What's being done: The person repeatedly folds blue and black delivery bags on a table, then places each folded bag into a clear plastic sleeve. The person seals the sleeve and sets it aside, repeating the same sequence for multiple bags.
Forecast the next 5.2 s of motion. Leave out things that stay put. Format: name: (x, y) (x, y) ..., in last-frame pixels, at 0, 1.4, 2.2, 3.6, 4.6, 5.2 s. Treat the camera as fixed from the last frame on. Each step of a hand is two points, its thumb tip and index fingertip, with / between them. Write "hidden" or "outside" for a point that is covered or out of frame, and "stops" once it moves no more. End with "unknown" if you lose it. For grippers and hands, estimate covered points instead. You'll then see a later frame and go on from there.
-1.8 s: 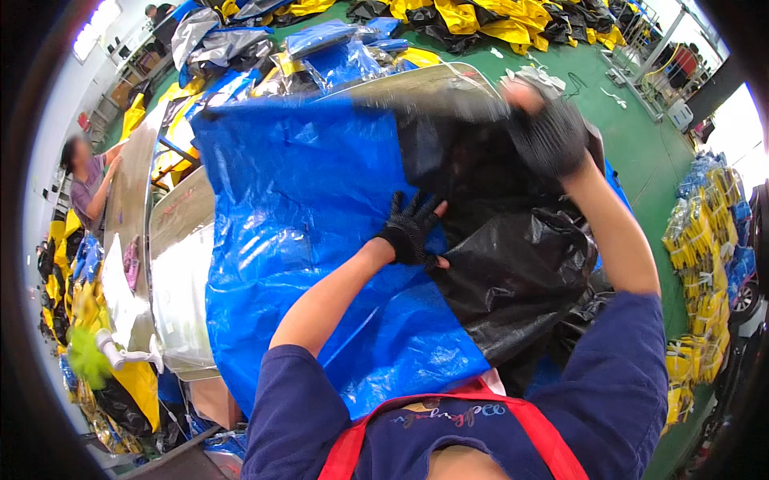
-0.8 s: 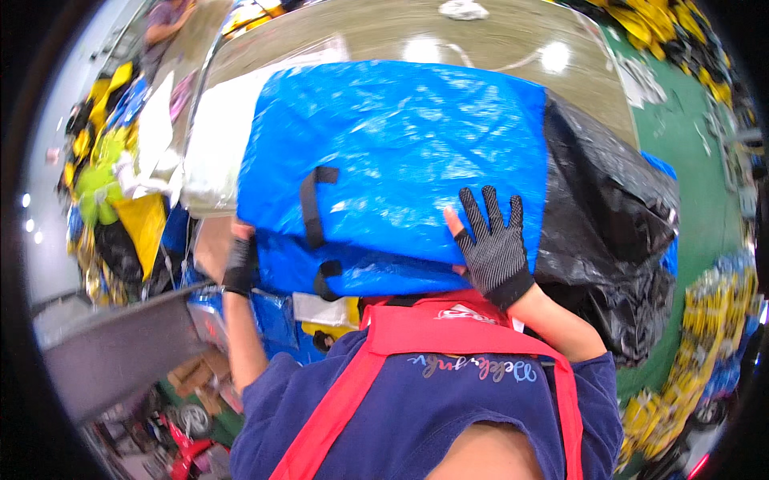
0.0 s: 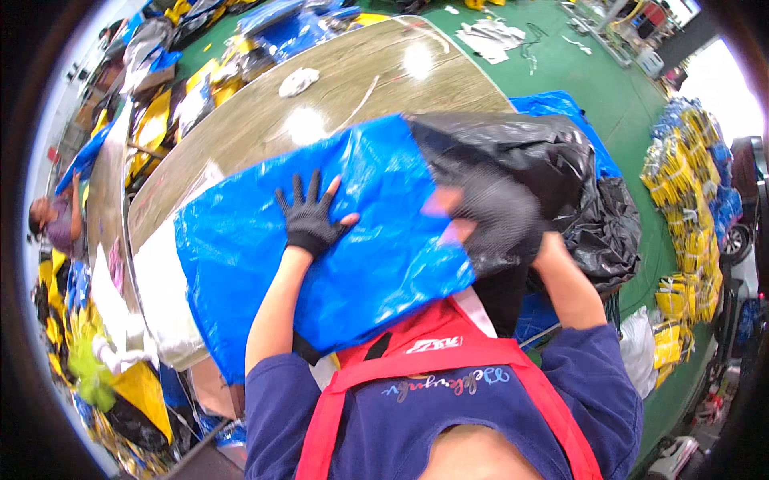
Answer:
blue and black delivery bag: (384, 228) (394, 209) (370, 231) (356, 229) (324, 263) (394, 207)
left hand: (356, 219)/(335, 179) (421, 258)/(436, 221) (209, 289)/(205, 296) (396, 190)/(406, 169) (235, 305)/(241, 270) (455, 193)/(446, 151)
right hand: (455, 234)/(439, 201) (453, 165)/(457, 158) (466, 165)/(482, 160) (412, 227)/(395, 195) (340, 271)/(328, 245) (364, 269)/(360, 253)

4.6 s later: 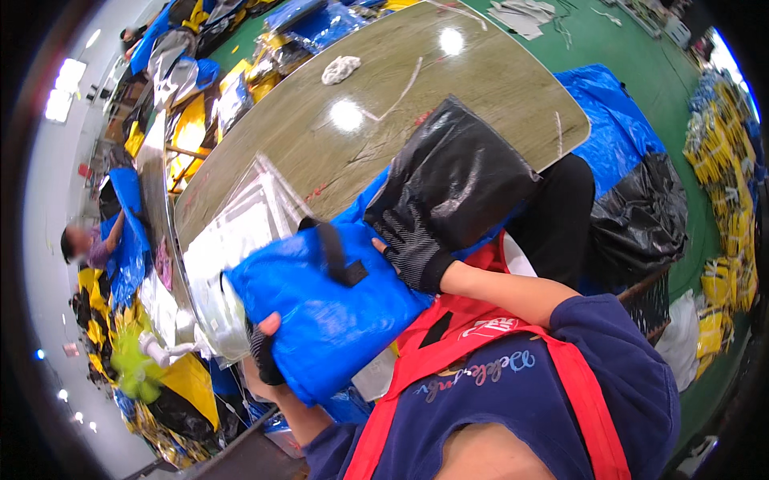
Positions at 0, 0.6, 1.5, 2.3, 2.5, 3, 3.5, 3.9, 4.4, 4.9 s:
blue and black delivery bag: (373, 258) (436, 193) (441, 101) (454, 129) (444, 135) (470, 170) (463, 184) (409, 255) (414, 255) (410, 261)
clear plastic sleeve: hidden (243, 263) (243, 263) (234, 274) (239, 288) (317, 224) (340, 206) (347, 171) (322, 152) (341, 156)
left hand: (285, 312)/(287, 276) (496, 170)/(480, 129) (372, 170)/(381, 148) (268, 252)/(257, 241) (261, 290)/(252, 277) (363, 212)/(353, 190) (358, 207)/(348, 186) (343, 219)/(346, 198) (362, 244)/(346, 211) (346, 226)/(292, 210)
right hand: (389, 264)/(373, 239) (414, 258)/(408, 243) (489, 136)/(488, 126) (507, 144)/(502, 129) (502, 149)/(495, 132) (537, 172)/(524, 145) (523, 165)/(511, 153) (474, 249)/(464, 227) (415, 153)/(417, 159) (424, 175)/(431, 167)

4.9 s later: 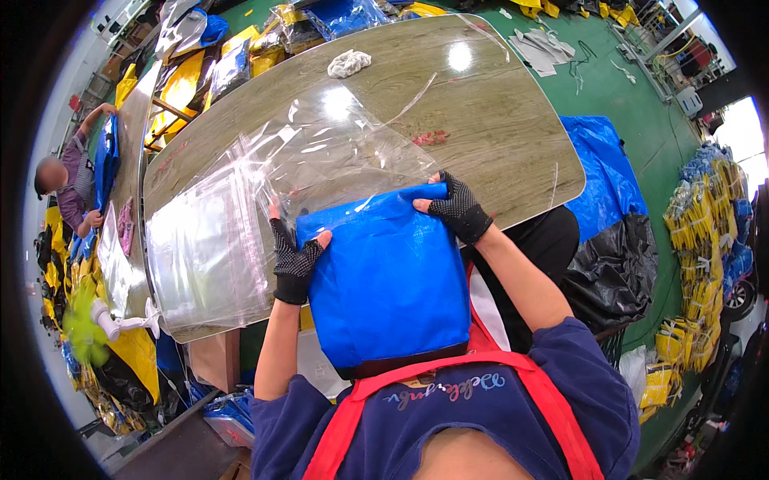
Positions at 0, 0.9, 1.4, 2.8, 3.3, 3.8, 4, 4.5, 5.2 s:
blue and black delivery bag: (384, 282) (377, 283) (382, 288) (393, 285) (394, 288) (398, 286) (398, 263) (424, 195) (418, 95)
clear plastic sleeve: (342, 162) (332, 177) (352, 195) (398, 231) (406, 249) (401, 269) (408, 251) (519, 229) (456, 82)
left hand: (328, 232)/(275, 200) (328, 292)/(324, 275) (316, 282)/(323, 271) (331, 337)/(340, 290) (328, 314)/(329, 285) (354, 354)/(354, 321) (374, 342)/(352, 307) (432, 256)/(427, 187) (394, 198)/(406, 172)
right hand: (419, 199)/(427, 191) (443, 235)/(445, 238) (445, 243)/(455, 249) (459, 280)/(448, 258) (452, 317)/(445, 292) (468, 355)/(459, 312) (463, 342)/(462, 296) (483, 247)/(497, 172) (533, 172)/(525, 144)

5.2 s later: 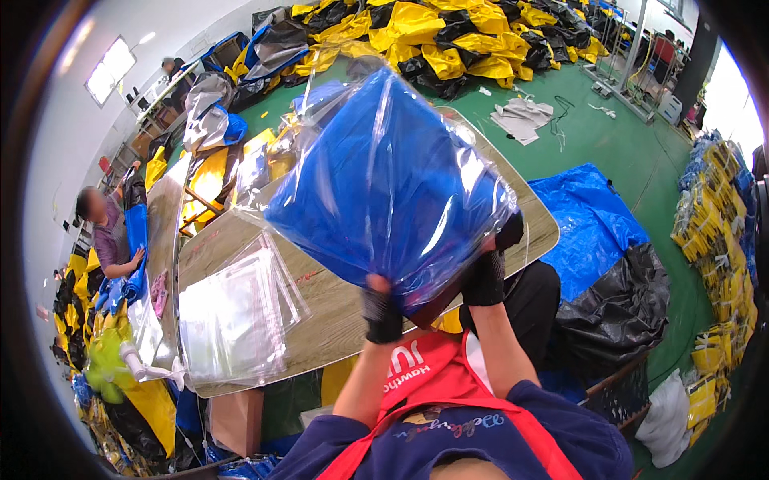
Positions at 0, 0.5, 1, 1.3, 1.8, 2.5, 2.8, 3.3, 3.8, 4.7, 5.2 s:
blue and black delivery bag: (387, 192) (412, 240) (375, 246) (365, 233) (347, 202) (392, 331) (390, 329) (387, 324) (381, 313) (380, 310) (396, 346)
clear plastic sleeve: (382, 182) (410, 239) (375, 249) (364, 238) (344, 185) (387, 309) (386, 306) (383, 302) (378, 293) (378, 306) (393, 335)
thin adhesive backing strip: hidden hidden hidden hidden hidden hidden (368, 220) (367, 201) (376, 164) hidden hidden
left hand: (376, 274)/(390, 254) (374, 284)/(358, 230) (281, 268)/(295, 243) (267, 254)/(276, 244) (176, 227)/(201, 208) (312, 236)/(332, 243) (319, 232)/(337, 238) (316, 234)/(331, 233) (285, 229)/(303, 226) (296, 320)/(308, 312) (324, 320)/(319, 305)
right hand: (487, 234)/(484, 213) (453, 259)/(472, 203) (460, 200)/(450, 198) (427, 177)/(428, 182) (444, 106)/(442, 109) (412, 204)/(419, 204) (350, 227)/(348, 224) (364, 172)/(369, 171) (372, 129)/(371, 130) (453, 270)/(441, 267) (410, 293)/(408, 272)

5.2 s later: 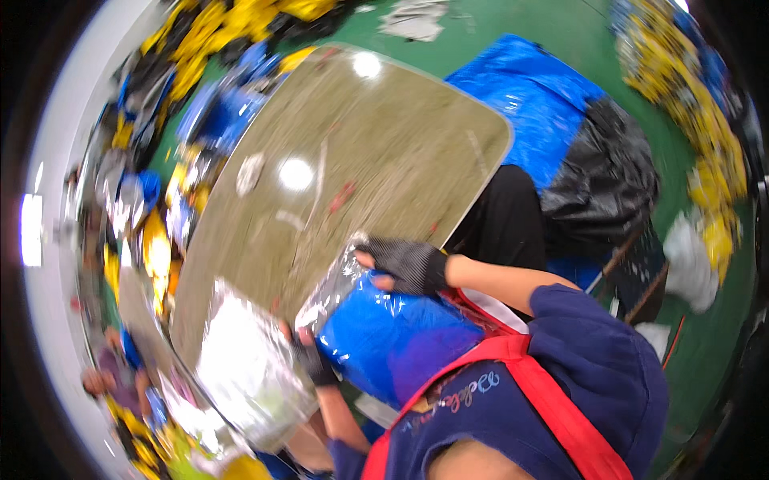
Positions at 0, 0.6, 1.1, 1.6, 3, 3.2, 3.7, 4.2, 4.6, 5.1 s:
blue and black delivery bag: (390, 336) (194, 192) stops
blue and black delivery bag: (571, 138) (571, 138) (552, 135) (484, 189) (303, 232) (286, 269) (354, 291) (363, 286) (360, 287) (355, 267)
clear plastic sleeve: (382, 328) (194, 192) stops
left hand: (318, 328)/(306, 315) (339, 163)/(323, 147) (477, 270)/(479, 245) (245, 159)/(288, 160) (398, 266)/(373, 212) (376, 230)/(349, 188) (230, 397)/(209, 387) (349, 329)/(314, 302) (337, 333)/(313, 309) (418, 286)/(410, 239)
right hand: (378, 270)/(365, 247) (466, 189)/(472, 193) (517, 116)/(510, 125) (453, 362)/(428, 361) (302, 69)/(303, 47) (381, 159)/(347, 136) (496, 205)/(479, 210) (440, 176)/(414, 135) (457, 271)/(433, 267) (370, 199)/(381, 179)

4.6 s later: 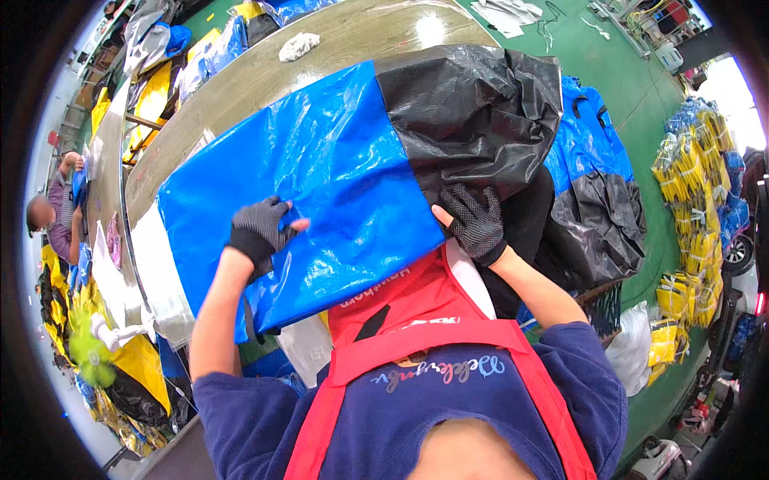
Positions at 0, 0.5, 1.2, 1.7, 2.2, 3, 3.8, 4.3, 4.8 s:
blue and black delivery bag: (367, 180) (380, 174) (374, 177) (393, 160) (389, 161) (332, 180) (328, 198) (326, 194) (397, 160)
left hand: (301, 233)/(288, 200) (405, 221)/(419, 174) (213, 258)/(193, 258) (388, 185)/(372, 140) (459, 142)/(448, 105) (443, 147)/(440, 105) (264, 202)/(231, 191) (205, 261)/(213, 244) (475, 149)/(451, 93)
right hand: (449, 224)/(433, 207) (407, 116)/(422, 108) (427, 113)/(439, 110) (540, 131)/(524, 87) (506, 122)/(524, 128) (425, 145)/(423, 114) (351, 198)/(343, 157) (321, 222)/(302, 188) (347, 236)/(344, 209)

